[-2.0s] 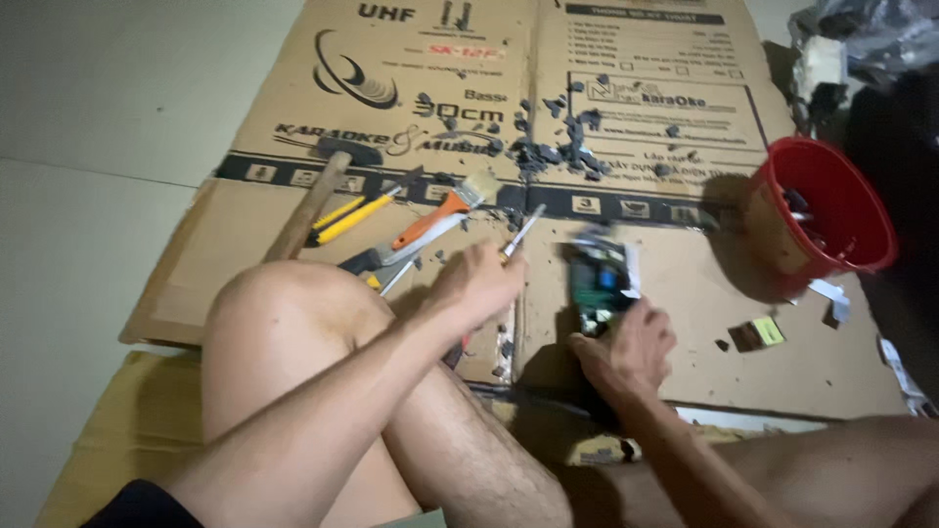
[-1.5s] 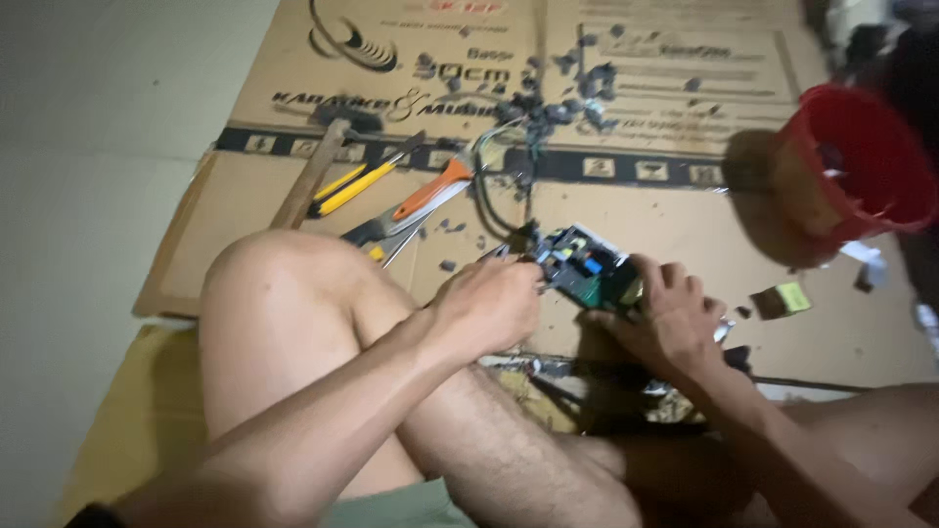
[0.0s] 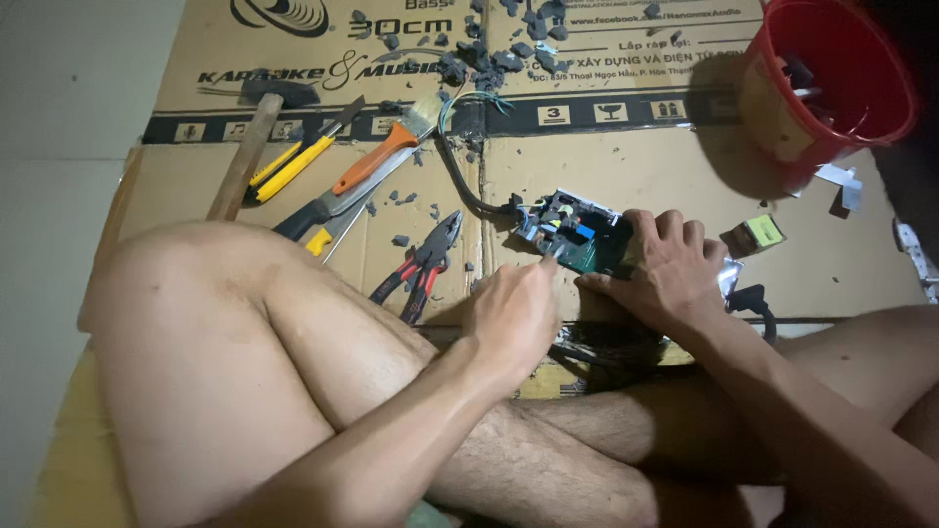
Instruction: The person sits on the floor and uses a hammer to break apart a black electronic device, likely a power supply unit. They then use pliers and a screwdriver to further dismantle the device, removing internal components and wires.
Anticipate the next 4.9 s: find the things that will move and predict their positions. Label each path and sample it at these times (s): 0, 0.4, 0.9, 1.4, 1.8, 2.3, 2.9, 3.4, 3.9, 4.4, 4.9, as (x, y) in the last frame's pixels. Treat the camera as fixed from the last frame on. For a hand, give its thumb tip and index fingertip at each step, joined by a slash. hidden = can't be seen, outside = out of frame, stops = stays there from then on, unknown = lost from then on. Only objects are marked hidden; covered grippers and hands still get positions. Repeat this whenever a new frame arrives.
small yellow-handled screwdriver: (552, 261) (549, 258) (550, 258) (551, 256) (558, 270) (557, 266) (564, 266) (569, 267) (572, 275) (573, 286) (574, 266)
left hand: (541, 310)/(557, 289) (538, 310)/(553, 286) (543, 301)/(556, 279) (547, 309)/(560, 281) (542, 312)/(551, 280) (554, 321)/(564, 285) (559, 326)/(565, 290) (566, 320)/(572, 299) (574, 328)/(574, 298) (554, 345)/(565, 307) (562, 303)/(573, 276)
right hand: (580, 278)/(631, 220) (582, 285)/(629, 224) (584, 282)/(629, 221) (591, 282)/(630, 219) (592, 285)/(627, 222) (582, 283)/(627, 223) (589, 286)/(629, 222) (597, 283)/(629, 219) (588, 286)/(626, 223) (602, 279)/(633, 225) (591, 284)/(628, 222)

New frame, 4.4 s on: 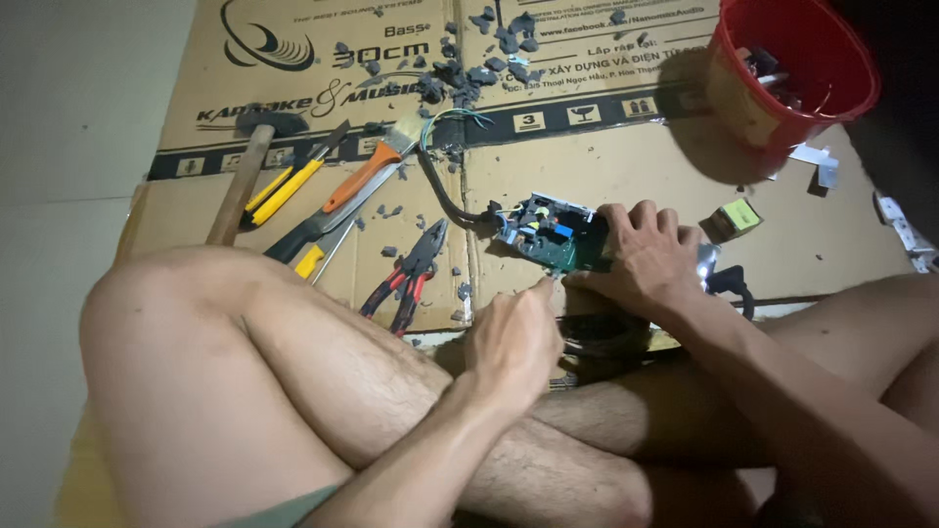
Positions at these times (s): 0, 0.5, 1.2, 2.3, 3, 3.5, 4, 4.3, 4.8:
small yellow-handled screwdriver: (552, 279) (554, 259) (537, 227) (544, 247) (552, 231) (552, 228) (555, 225) (543, 273) (519, 280)
left hand: (535, 336)/(547, 300) (544, 296)/(555, 270) (525, 277)/(536, 270) (533, 265)/(547, 266) (531, 256)/(529, 264) (539, 258)/(545, 263) (533, 267)/(548, 271) (525, 294)/(545, 289) (513, 305)/(529, 300)
right hand: (589, 273)/(615, 219) (576, 278)/(608, 216) (574, 279)/(606, 215) (572, 277)/(607, 216) (577, 282)/(606, 215) (578, 278)/(605, 216) (570, 279)/(607, 217) (566, 277)/(608, 215) (577, 246)/(585, 234)

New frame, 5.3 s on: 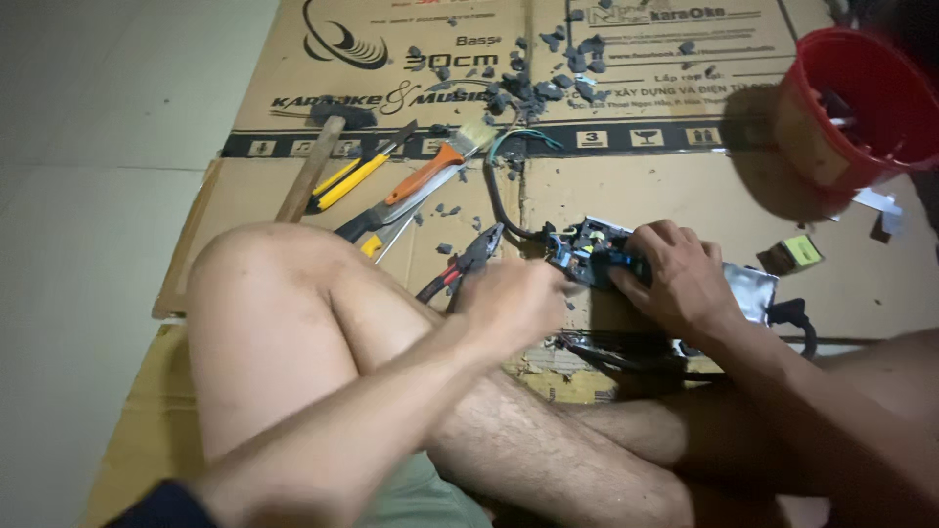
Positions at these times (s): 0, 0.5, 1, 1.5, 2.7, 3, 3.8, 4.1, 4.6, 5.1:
small yellow-handled screwdriver: (569, 287) (437, 228) (438, 234) stops
red and black pliers: (465, 267) (465, 267) (479, 218) (554, 224) (611, 306) (604, 300) (538, 291) (550, 296) (555, 294) (511, 237)
small blue electronic component: (626, 252) (626, 252) (626, 252) (626, 252) hidden hidden (749, 261) hidden hidden hidden
left hand: (559, 308)/(563, 314) (478, 290)/(443, 271) (477, 255)/(461, 247) (526, 233)/(543, 190) (625, 301)/(636, 328) (629, 314)/(620, 326) (557, 321)/(549, 314) (562, 327)/(556, 325) (559, 332)/(556, 320) (521, 253)/(490, 252)
right hand: (616, 274)/(632, 257) (683, 330)/(701, 250) (657, 315)/(691, 245) (662, 314)/(690, 246) (657, 306)/(690, 246) (676, 281)/(698, 215) (747, 231)/(709, 262) (736, 248)/(710, 248) (880, 146)/(865, 129) (674, 275)/(703, 229)

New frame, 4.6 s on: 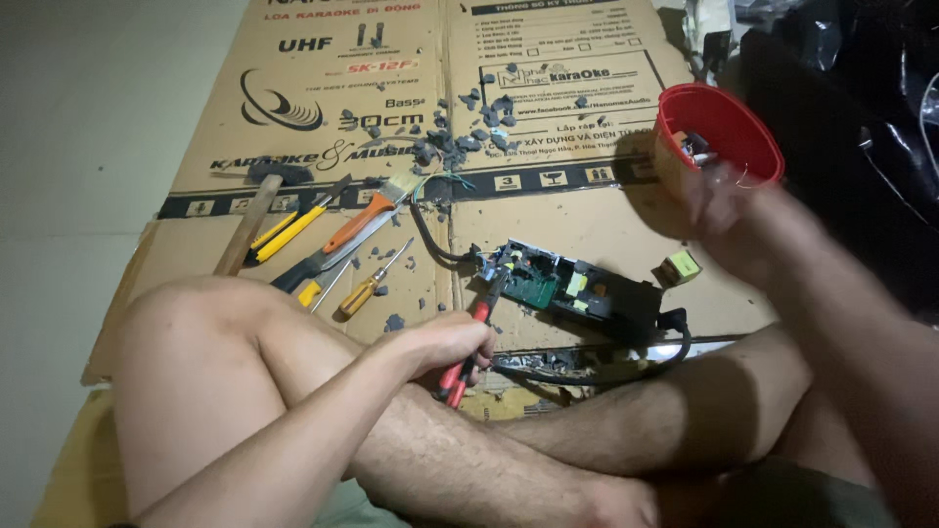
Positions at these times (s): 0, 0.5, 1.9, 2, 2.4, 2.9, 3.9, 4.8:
small yellow-handled screwdriver: (371, 283) (371, 283) hidden hidden hidden hidden hidden (520, 300)
red and black pliers: (478, 321) (431, 276) (412, 294) stops
left hand: (486, 356)/(482, 345) (444, 286)/(420, 289) (501, 298)/(491, 304) (497, 305)/(493, 308) (494, 309)/(499, 318) (508, 293)/(512, 298) (502, 284)/(497, 278) (514, 314)/(521, 312)
right hand: (720, 176)/(709, 164) (585, 294)/(606, 253) (553, 318)/(591, 272) (557, 319)/(590, 275) (555, 318)/(590, 275) (557, 319)/(591, 274) (560, 322)/(588, 279) (561, 317)/(591, 272)

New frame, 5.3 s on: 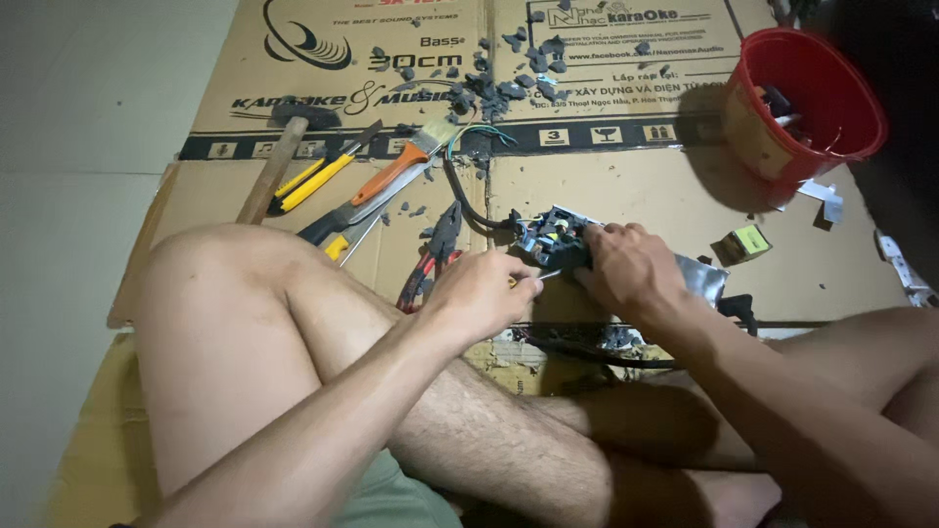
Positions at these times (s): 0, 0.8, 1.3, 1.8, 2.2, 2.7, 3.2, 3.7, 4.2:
small yellow-handled screwdriver: (528, 277) (538, 258) (547, 243) (555, 229) (559, 214) (531, 226) (544, 242) (539, 286) (580, 274)
left hand: (531, 287)/(535, 287) (531, 277)/(527, 277) (536, 228)/(527, 229) (550, 203)/(547, 215) (558, 203)/(554, 206) (541, 218)/(545, 223) (564, 259)/(543, 273) (541, 288)/(542, 289) (575, 298)/(581, 288)
right hand: (590, 269)/(595, 253) (614, 301)/(651, 242) (608, 312)/(638, 247) (609, 315)/(634, 250) (614, 312)/(631, 248) (608, 317)/(630, 252) (606, 309)/(635, 249) (608, 308)/(621, 240) (620, 251)/(630, 247)

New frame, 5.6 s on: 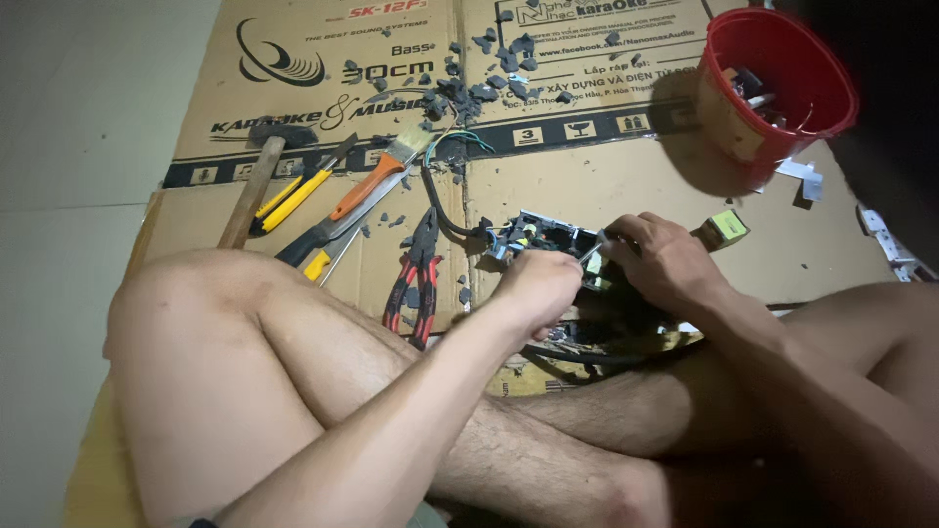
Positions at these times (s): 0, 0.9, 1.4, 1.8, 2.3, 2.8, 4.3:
small yellow-handled screwdriver: (578, 261) (579, 266) (565, 296) (539, 302) (524, 292) hidden (538, 244)
left hand: (571, 279)/(581, 276) (580, 277)/(581, 283) (568, 309)/(575, 301) (544, 312)/(549, 302) (528, 316)/(532, 309) (554, 259)/(560, 270) (528, 259)/(537, 276)
right hand: (610, 240)/(606, 236) (602, 296)/(653, 255) (600, 314)/(649, 257) (605, 289)/(638, 238) (599, 300)/(632, 240) (576, 295)/(623, 244) (582, 296)/(619, 247)

